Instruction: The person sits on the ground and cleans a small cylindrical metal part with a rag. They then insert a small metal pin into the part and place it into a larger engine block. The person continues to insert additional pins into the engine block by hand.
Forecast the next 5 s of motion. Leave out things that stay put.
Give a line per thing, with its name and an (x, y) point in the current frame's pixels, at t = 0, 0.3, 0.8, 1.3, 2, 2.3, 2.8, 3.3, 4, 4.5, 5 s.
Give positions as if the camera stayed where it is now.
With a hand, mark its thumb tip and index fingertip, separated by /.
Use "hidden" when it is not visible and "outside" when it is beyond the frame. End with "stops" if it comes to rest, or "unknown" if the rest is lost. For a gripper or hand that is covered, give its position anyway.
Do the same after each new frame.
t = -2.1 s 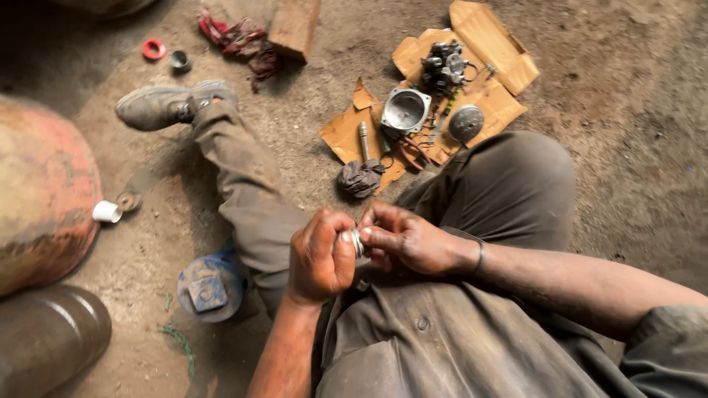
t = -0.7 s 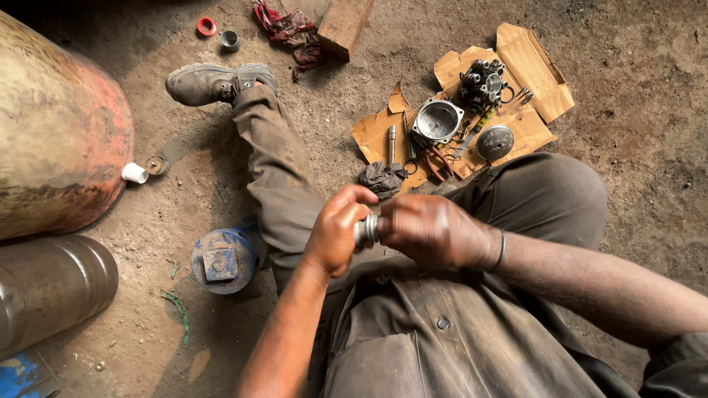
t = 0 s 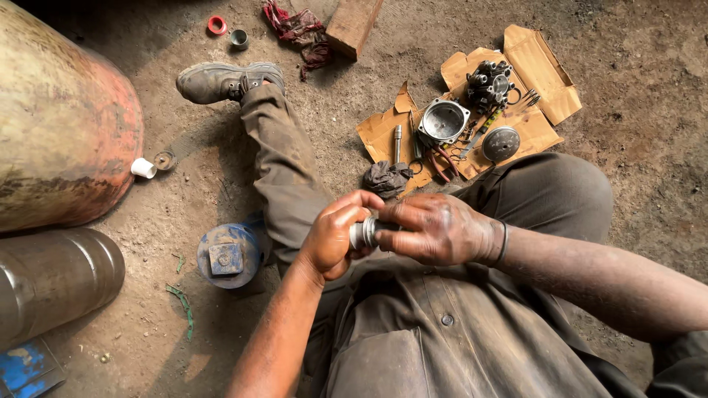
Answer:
small cylindrical metal piston: (364, 233) (380, 234) (368, 224) (363, 223) (371, 234) (373, 223) (380, 231) (414, 176) (454, 111) (539, 140) hidden
small dark piece of emery cloth: (387, 227) hidden hidden hidden (388, 238) (405, 200) hidden hidden hidden hidden hidden
left hand: (361, 211)/(377, 206) (369, 226)/(374, 213) (357, 203)/(363, 206) (353, 199)/(363, 195) (362, 218)/(370, 203) (359, 212)/(364, 196) (367, 203)/(377, 195) (416, 243)/(419, 224) (432, 140)/(416, 106) (406, 189)/(400, 177) (415, 189)/(411, 180)
right hand: (391, 243)/(384, 231) (384, 225)/(380, 225) (376, 228)/(378, 221) (381, 230)/(385, 222) (381, 220)/(376, 223) (413, 183)/(402, 190) (394, 242)/(392, 219) (388, 223)/(392, 244) (461, 115)/(470, 100) (538, 131)/(554, 133) (514, 120)/(524, 131)

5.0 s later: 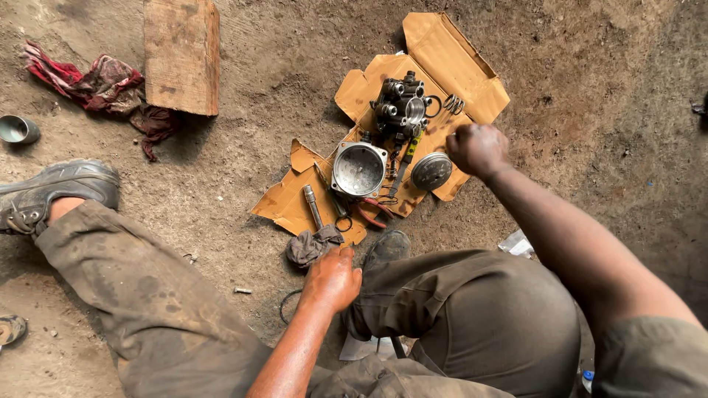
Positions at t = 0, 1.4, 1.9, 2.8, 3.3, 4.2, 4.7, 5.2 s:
metal engine block with ports: (402, 106) (343, 394) outside outside outside outside outside outside
left hand: (358, 270)/(349, 253) outside/(329, 331) outside outside outside outside outside outside
right hand: (447, 136)/(459, 141) (368, 369)/(336, 341) (598, 292)/(613, 257) outside outside outside outside outside

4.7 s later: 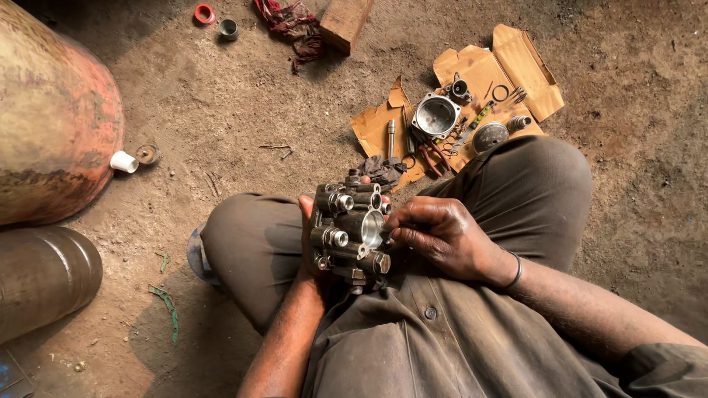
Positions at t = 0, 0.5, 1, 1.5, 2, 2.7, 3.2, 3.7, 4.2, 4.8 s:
metal engine block with ports: (352, 232) (352, 233) (353, 233) (355, 228) (354, 229) (352, 229) (354, 233) (353, 233) (351, 231) (328, 232)
small dark piece of emery cloth: (388, 233) (391, 230) hidden hidden hidden hidden hidden (407, 227) hidden hidden
left hand: (297, 197)/(366, 179) (297, 198)/(365, 180) (303, 195)/(369, 182) (304, 199)/(366, 184) (310, 201)/(365, 184) (319, 197)/(367, 189) (306, 213)/(361, 181) (300, 207)/(362, 181) (304, 192)/(372, 191) (238, 223)/(323, 199)
right hand: (397, 234)/(391, 231) (401, 231)/(391, 220) (385, 242)/(378, 232) (393, 239)/(376, 222) (386, 245)/(387, 238) (391, 238)/(385, 229) (391, 226)/(379, 222) (419, 228)/(403, 219) (399, 253)/(382, 228) (364, 250)/(342, 229)

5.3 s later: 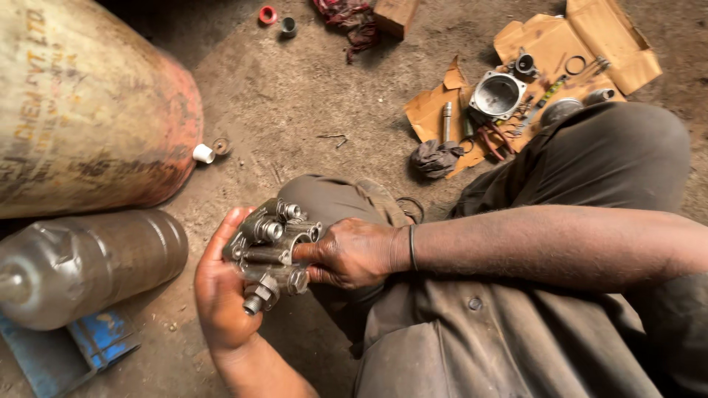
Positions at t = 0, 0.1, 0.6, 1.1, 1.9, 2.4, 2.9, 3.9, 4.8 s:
metal engine block with ports: (274, 250) (276, 246) (273, 231) (277, 226) (283, 223) (285, 221) (268, 229) (281, 214) (283, 200)
left hand: (203, 262)/(242, 207) (245, 249)/(239, 210) (244, 208)/(254, 181) (272, 190)/(282, 171) (261, 196)/(274, 174) (263, 192)/(275, 169) (250, 191)/(261, 172) (256, 181)/(271, 162) (245, 140)/(279, 141)
right hand: (311, 279)/(292, 262) (314, 276)/(290, 257) (320, 265)/(295, 236) (344, 230)/(314, 216) (298, 313)/(296, 246) (337, 266)/(307, 225) (311, 232)/(340, 224) (302, 247)/(287, 243) (356, 238)/(306, 198)

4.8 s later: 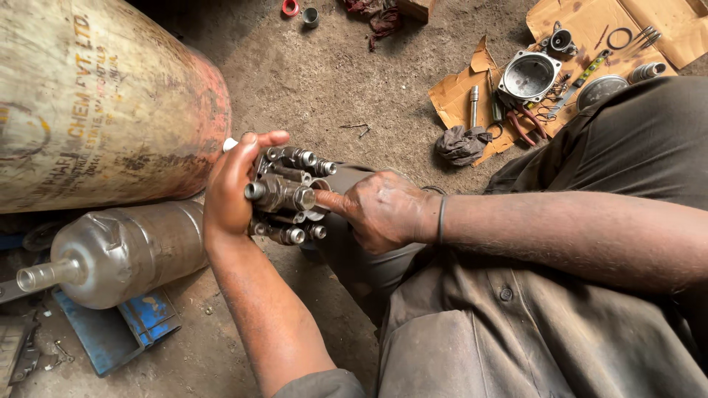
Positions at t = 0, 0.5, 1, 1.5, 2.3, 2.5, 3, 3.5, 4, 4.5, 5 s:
metal engine block with ports: (288, 196) (294, 200) (293, 195) (295, 210) (301, 203) (300, 204) (296, 208) (294, 211) (297, 211) (297, 210) (295, 216)
small dark piece of emery cloth: hidden hidden hidden (365, 211) (330, 213) (340, 213) (323, 168) (307, 153) (305, 154) (299, 145) (281, 169)
left hand: (247, 137)/(282, 136) (256, 189)/(255, 169) (265, 152)/(278, 149) (278, 162)/(288, 158) (283, 147)/(291, 150) (286, 146)/(293, 150) (293, 154)/(293, 130) (298, 172)/(295, 162) (296, 175)/(290, 170) (302, 169)/(295, 142) (289, 175)/(282, 168)
right hand: (362, 232)/(312, 193) (333, 264)/(300, 213) (352, 211)/(315, 192) (366, 228)/(352, 215) (340, 228)/(327, 205) (343, 225)/(333, 210) (328, 174)/(328, 162) (319, 158)/(325, 143) (314, 157)/(319, 150) (311, 150)/(313, 143) (302, 179)/(280, 160)

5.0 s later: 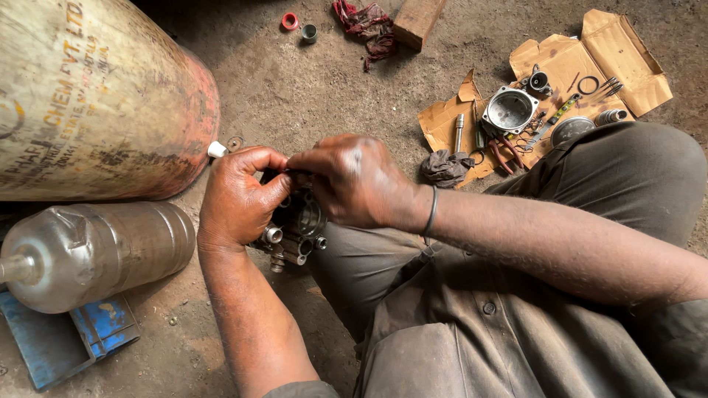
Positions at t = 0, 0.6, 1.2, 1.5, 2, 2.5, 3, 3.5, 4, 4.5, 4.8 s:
metal engine block with ports: (297, 220) (301, 217) (301, 216) (304, 217) (304, 219) (302, 218) (302, 217) (307, 218) (306, 222) (311, 219) (306, 215)
small dark piece of emery cloth: (290, 171) (304, 160) (307, 157) (305, 164) (306, 163) (300, 162) (297, 151) (295, 158) (296, 156) (297, 154) (339, 194)
left hand: (295, 178)/(289, 171) (297, 163)/(300, 166) (293, 175)/(295, 165) (300, 178)/(296, 168) (308, 188)/(298, 174) (293, 160)/(291, 166) (282, 167)/(284, 161) (301, 165)/(289, 172) (296, 166)/(297, 164) (303, 166)/(301, 169) (299, 162)/(299, 160)
right hand: (311, 183)/(292, 162) (308, 169)/(302, 160) (312, 163)/(304, 147) (314, 154)/(301, 156) (315, 155)/(320, 143) (302, 173)/(296, 152) (305, 149)/(304, 145) (305, 159)/(304, 144) (303, 168)/(294, 149) (307, 179)/(303, 158) (342, 226)/(339, 214)

